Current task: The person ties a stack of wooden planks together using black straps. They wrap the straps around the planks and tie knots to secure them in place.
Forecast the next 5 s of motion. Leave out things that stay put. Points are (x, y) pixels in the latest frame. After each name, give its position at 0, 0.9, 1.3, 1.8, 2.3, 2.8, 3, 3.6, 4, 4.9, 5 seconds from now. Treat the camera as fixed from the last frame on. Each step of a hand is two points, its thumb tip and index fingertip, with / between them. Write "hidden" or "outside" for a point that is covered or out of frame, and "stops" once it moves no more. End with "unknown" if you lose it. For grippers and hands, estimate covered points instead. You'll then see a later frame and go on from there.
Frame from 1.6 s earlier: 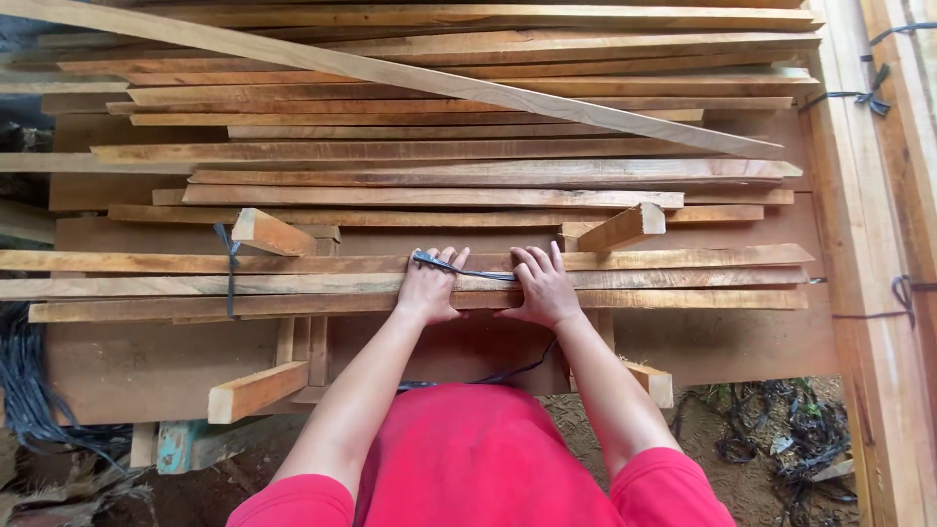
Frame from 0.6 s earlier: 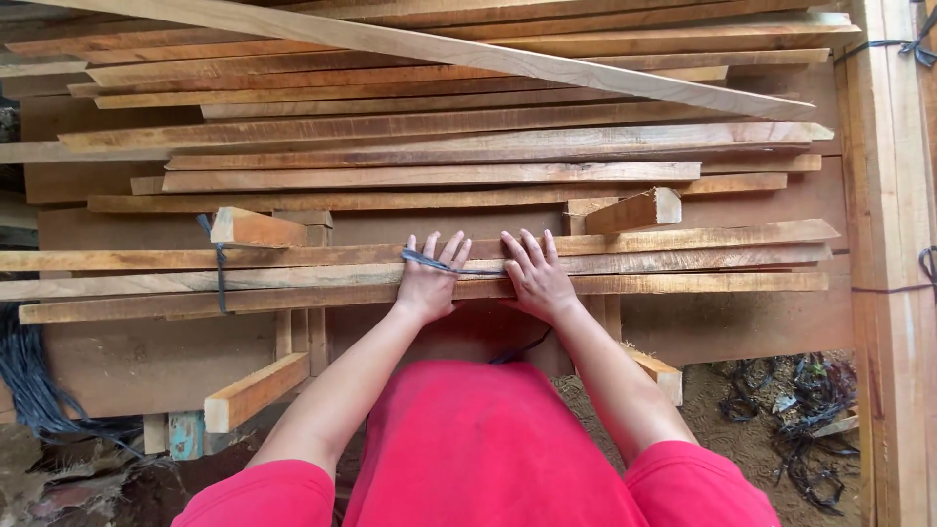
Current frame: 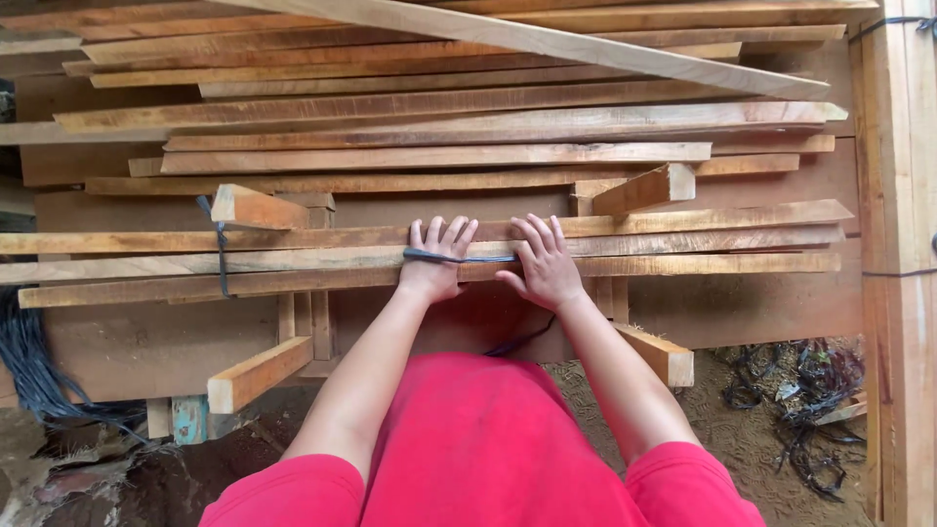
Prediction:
black plastic strap: (505, 261) (497, 291) (494, 206) (499, 207) (503, 223) (511, 240) (514, 229) (505, 206) (514, 204) stops
left hand: (460, 291)/(471, 221) (488, 280)/(471, 215) (506, 218)/(481, 225) (508, 206)/(501, 210) (506, 223)/(503, 218) (503, 222)/(498, 227) (502, 221)/(495, 227) (504, 200)/(507, 217) (510, 212)/(511, 226) (501, 195)/(509, 214) (504, 202)/(508, 223)
right hand: (495, 274)/(518, 249) (504, 302)/(505, 307) (491, 304)/(493, 314) (487, 298)/(494, 313) (501, 277)/(498, 303) (518, 196)/(503, 224) (542, 163)/(508, 195) (501, 236)/(509, 219) (511, 230)/(510, 225) (523, 195)/(511, 196) (522, 190)/(511, 191)

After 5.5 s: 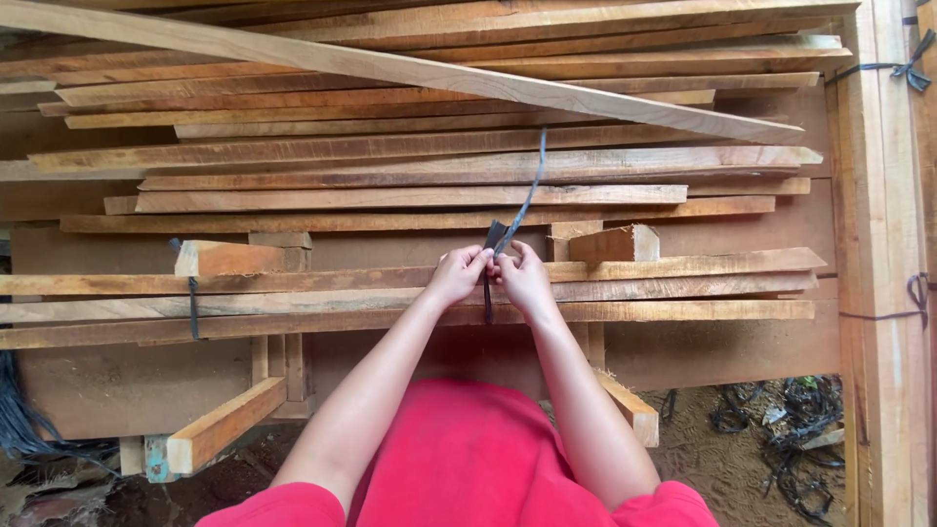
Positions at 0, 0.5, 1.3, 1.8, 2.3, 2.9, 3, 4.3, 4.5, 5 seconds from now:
left hand: (492, 252)/(495, 270) (490, 259)/(488, 261) (490, 243)/(486, 272) (482, 267)/(481, 267) (485, 267)/(483, 267) (487, 266)/(483, 268) (487, 267)/(482, 268) (495, 247)/(495, 248) stops
right hand: (500, 258)/(511, 248) (491, 269)/(485, 261) (488, 257)/(479, 280) (495, 252)/(488, 263) (494, 276)/(490, 259) (487, 276)/(486, 286) (478, 281)/(486, 292) (494, 296)/(499, 307) (492, 289)/(495, 302) (501, 237)/(491, 254)

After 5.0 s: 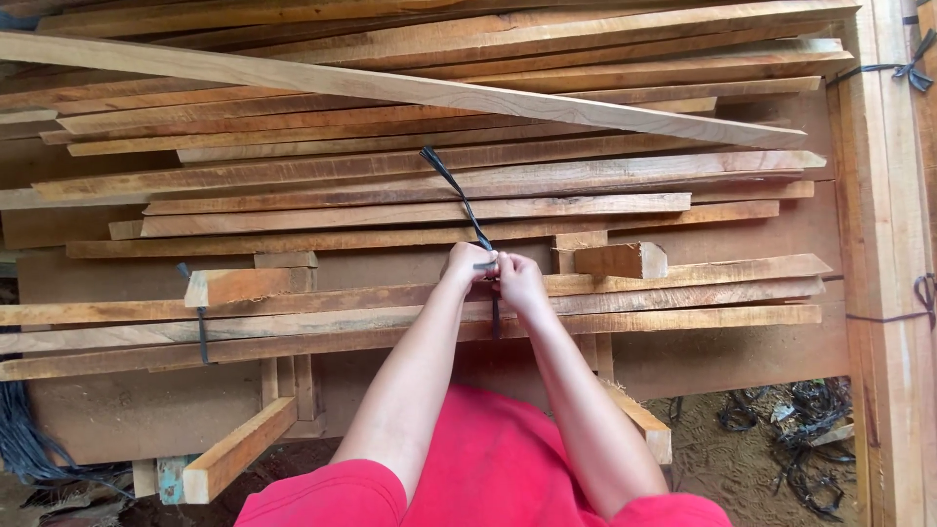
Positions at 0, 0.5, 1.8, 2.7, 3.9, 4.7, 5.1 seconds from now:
left hand: (496, 258)/(494, 262) (493, 250)/(496, 263) (496, 280)/(491, 279) (499, 275)/(494, 274) (487, 271)/(491, 265) stops
right hand: (501, 253)/(491, 271) (479, 297)/(479, 311) (504, 284)/(490, 300) (488, 300)/(484, 297) (496, 270)/(494, 283) (484, 285)/(493, 278) (492, 284)/(489, 263)

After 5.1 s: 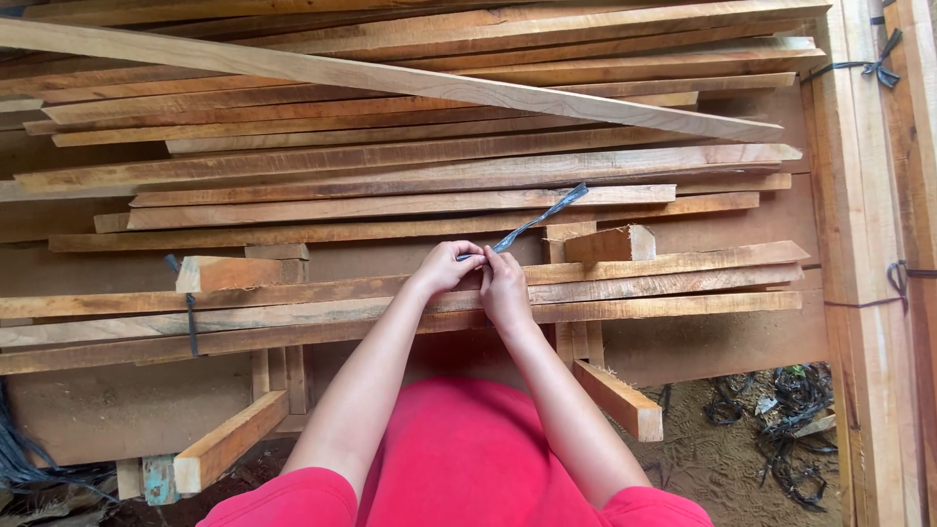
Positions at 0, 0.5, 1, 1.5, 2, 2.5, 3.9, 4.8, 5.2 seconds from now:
left hand: (482, 263)/(485, 256) (481, 265)/(482, 261) (483, 265)/(483, 261) (485, 269)/(479, 244) (488, 243)/(482, 249) (482, 240)/(479, 245) (493, 232)/(485, 238) (491, 245)/(491, 247) (489, 243)/(490, 244)
right hand: (487, 269)/(484, 249) (488, 269)/(489, 266) (474, 279)/(492, 273) (489, 269)/(492, 267) (492, 256)/(494, 261) (476, 268)/(489, 271) (495, 286)/(495, 297) (496, 275)/(486, 282) (495, 281)/(487, 293)

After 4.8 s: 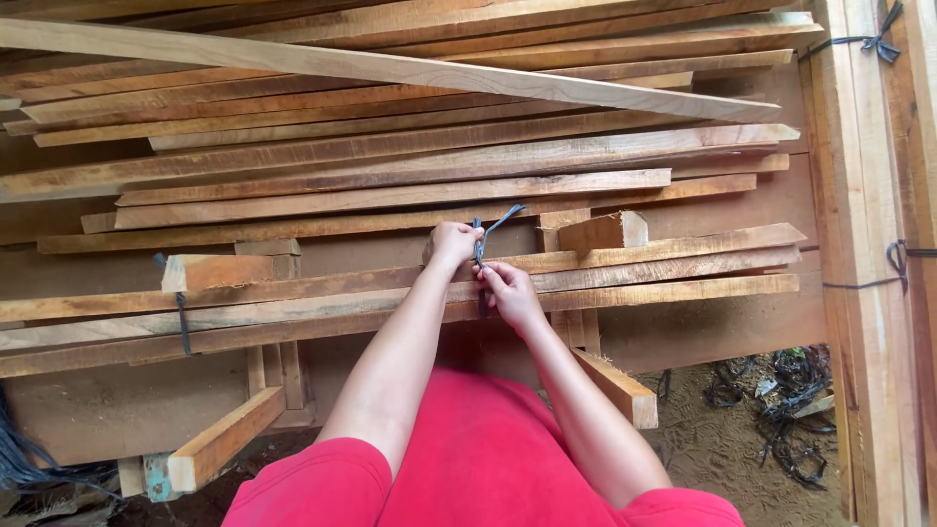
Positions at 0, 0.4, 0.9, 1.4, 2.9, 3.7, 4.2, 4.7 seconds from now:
bundle of wooden planks: (381, 300) (381, 300) (381, 300) (387, 301) (348, 316) (356, 352) (344, 353) (354, 344)
black plastic strap: (479, 261) (479, 254) (471, 270) (481, 257) (490, 292) (493, 366) (486, 364) (494, 355)
left hand: (480, 238)/(480, 240) (477, 236)/(479, 237) (461, 234)/(457, 233) (376, 339)/(385, 268) (399, 350)/(388, 291) (369, 371)/(367, 324) (314, 372)/(343, 368) (316, 345)/(341, 341)
right hand: (485, 268)/(475, 275) (484, 274)/(476, 287) (476, 280)/(491, 260) (455, 334)/(439, 261) (397, 327)/(411, 277) (409, 378)/(408, 324) (405, 376)/(399, 319) (416, 370)/(409, 317)

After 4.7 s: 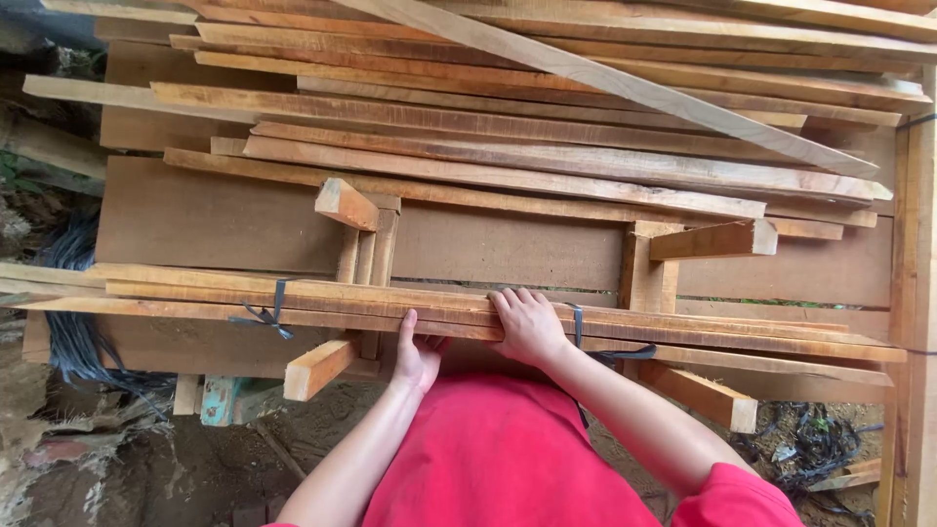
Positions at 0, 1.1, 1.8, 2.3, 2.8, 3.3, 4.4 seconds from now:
bundle of wooden planks: (439, 312) (458, 283) (454, 266) (450, 262) (452, 262) (447, 266) (477, 351)
black plastic strap: (580, 346) (600, 305) (593, 243) (586, 247) (586, 249) (581, 281) (681, 379)
left hand: (409, 304)/(422, 307) (413, 286)/(429, 310) (406, 258)/(417, 273) (399, 250)/(412, 261) (401, 252)/(419, 266) (363, 263)/(391, 269) (359, 329)/(385, 309)
right hand: (493, 348)/(496, 295) (500, 312)/(510, 259) (495, 277)/(510, 252) (516, 306)/(505, 233) (510, 308)/(511, 243) (518, 286)/(542, 262) (580, 364)/(612, 332)

